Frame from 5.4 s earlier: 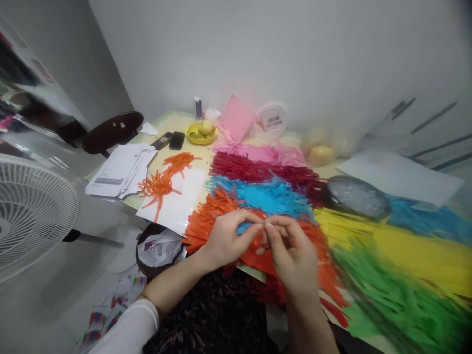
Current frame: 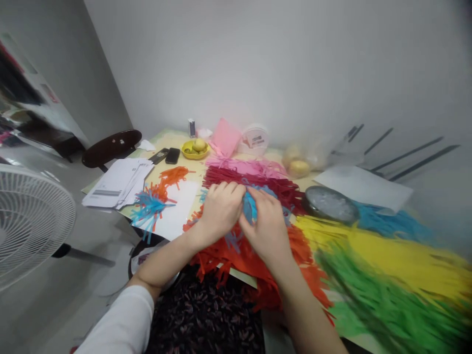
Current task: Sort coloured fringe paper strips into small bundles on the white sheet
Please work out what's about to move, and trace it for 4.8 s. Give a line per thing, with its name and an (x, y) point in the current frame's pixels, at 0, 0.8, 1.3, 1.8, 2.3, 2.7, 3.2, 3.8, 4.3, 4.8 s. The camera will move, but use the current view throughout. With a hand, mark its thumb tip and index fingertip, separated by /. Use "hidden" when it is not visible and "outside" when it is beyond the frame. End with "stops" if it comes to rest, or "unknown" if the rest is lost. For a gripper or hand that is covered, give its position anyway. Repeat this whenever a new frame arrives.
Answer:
blue fringed paper strip: (249, 206) (262, 214) (264, 224) (252, 226) (261, 227) (261, 222) (266, 224) stops
left hand: (240, 200)/(240, 199) (235, 206)/(247, 207) (220, 214)/(240, 225) (234, 229)/(252, 206) (260, 228)/(242, 221) (260, 226)/(244, 217) (260, 215)/(236, 213) (262, 235)/(251, 217) (259, 224)/(248, 220) (248, 217)/(250, 219)
right hand: (247, 209)/(245, 189) (284, 220)/(274, 214) (284, 223)/(269, 197) (258, 224)/(266, 231) (265, 220)/(277, 231) (270, 222)/(284, 230) (278, 218)/(294, 232) (282, 225)/(280, 236) (276, 228)/(282, 235) (287, 232)/(284, 236)

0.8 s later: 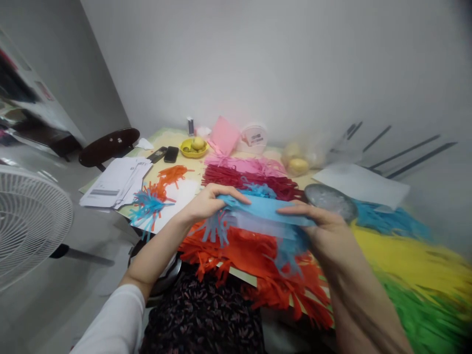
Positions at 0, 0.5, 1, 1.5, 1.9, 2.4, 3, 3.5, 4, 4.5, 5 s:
blue fringed paper strip: (262, 213) (264, 223) (251, 226) (261, 227) (261, 221) (266, 223) (267, 227) (266, 224) (267, 226) (262, 224) (264, 228)
left hand: (234, 205)/(247, 206) (220, 213)/(240, 224) (234, 229)/(252, 205) (260, 227)/(241, 220) (260, 226)/(244, 216) (260, 215)/(236, 213) (262, 235)/(251, 216) (259, 223)/(248, 219) (248, 216)/(250, 218) (250, 219)/(242, 218) (251, 221)/(247, 222)
right hand: (284, 219)/(274, 213) (284, 222)/(269, 195) (258, 223)/(266, 230) (265, 219)/(277, 230) (270, 221)/(284, 229) (278, 217)/(294, 231) (283, 224)/(280, 235) (276, 227)/(282, 234) (287, 231)/(284, 234) (293, 238)/(277, 241) (281, 237)/(282, 238)

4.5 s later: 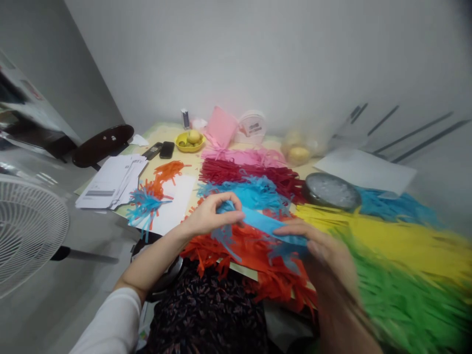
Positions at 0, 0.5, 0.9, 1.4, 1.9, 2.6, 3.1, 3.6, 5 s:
blue fringed paper strip: (260, 221) (262, 225) (264, 224) (260, 224) (262, 224) (266, 240) (271, 247) (262, 209) (235, 212)
left hand: (246, 218)/(239, 216) (248, 219)/(244, 219) (244, 216)/(248, 222) (245, 222)/(247, 219) (248, 218)/(257, 219) (264, 246)/(263, 249) (253, 230)/(260, 234) (262, 202)/(268, 206) (249, 202)/(249, 206)
right hand: (293, 235)/(276, 238) (280, 234)/(281, 234) (287, 235)/(280, 231) (277, 232)/(274, 228) (278, 232)/(275, 226) (284, 255)/(268, 252) (260, 236)/(258, 241) (262, 206)/(255, 201) (255, 205)/(252, 202)

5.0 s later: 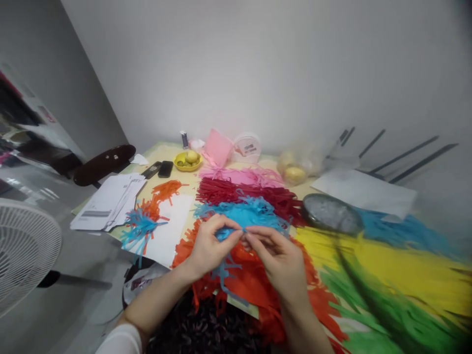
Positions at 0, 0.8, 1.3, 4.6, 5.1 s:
blue fringed paper strip: (227, 241) (208, 265) (212, 276) (165, 189) (165, 189)
left hand: (241, 231)/(242, 234) (233, 245)/(234, 246) (237, 252)/(233, 248) (239, 208)/(238, 210) (233, 214)/(230, 210)
right hand: (247, 235)/(245, 231) (236, 245)/(233, 246) (237, 245)/(235, 248) unknown

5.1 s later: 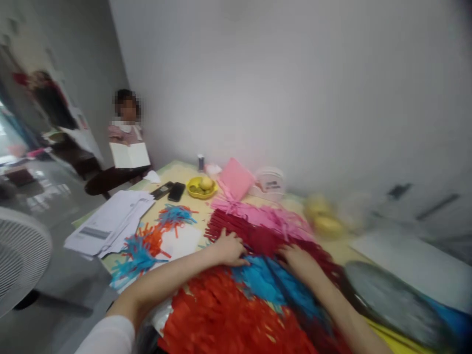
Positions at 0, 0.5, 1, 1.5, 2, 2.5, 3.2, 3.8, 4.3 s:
dark red fringed paper strip: (261, 242) (275, 242) (272, 230) (218, 183) (242, 248) (270, 293) (282, 343) (289, 353) (277, 344)
left hand: (251, 267)/(246, 258) (275, 255)/(269, 253) (265, 224)/(268, 222) (215, 166)/(210, 163) (231, 254)/(235, 253) (228, 291)/(252, 288) (235, 334)/(253, 344) outside outside/(255, 347)
right hand: (280, 259)/(276, 258) (276, 245)/(278, 240) (260, 247)/(262, 240) (269, 243)/(272, 237) (242, 279)/(250, 254) outside/(287, 307) outside outside outside

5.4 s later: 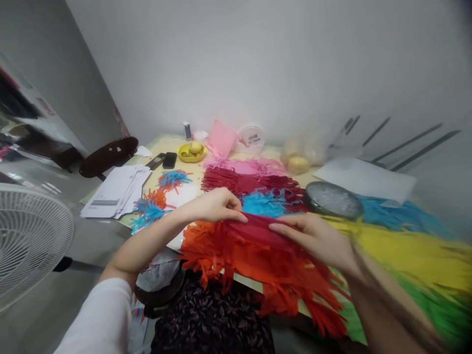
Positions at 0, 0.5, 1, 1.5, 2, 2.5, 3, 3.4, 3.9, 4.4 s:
left hand: (251, 221)/(234, 222) (243, 226)/(238, 221) (249, 221)/(242, 220) (237, 220)/(242, 223) (244, 219)/(235, 218) (246, 219)/(239, 218) (241, 221)/(243, 227) (243, 225)/(246, 219) (242, 218)/(247, 219) (240, 232)/(244, 235)
right hand: (267, 225)/(289, 242) (269, 224)/(273, 235) (272, 226)/(274, 232) (284, 234)/(282, 236) (276, 224)/(274, 231) (271, 229)/(271, 229) (280, 232)/(272, 235) (271, 232)/(269, 230) (276, 231)/(269, 226) (282, 245)/(268, 246)

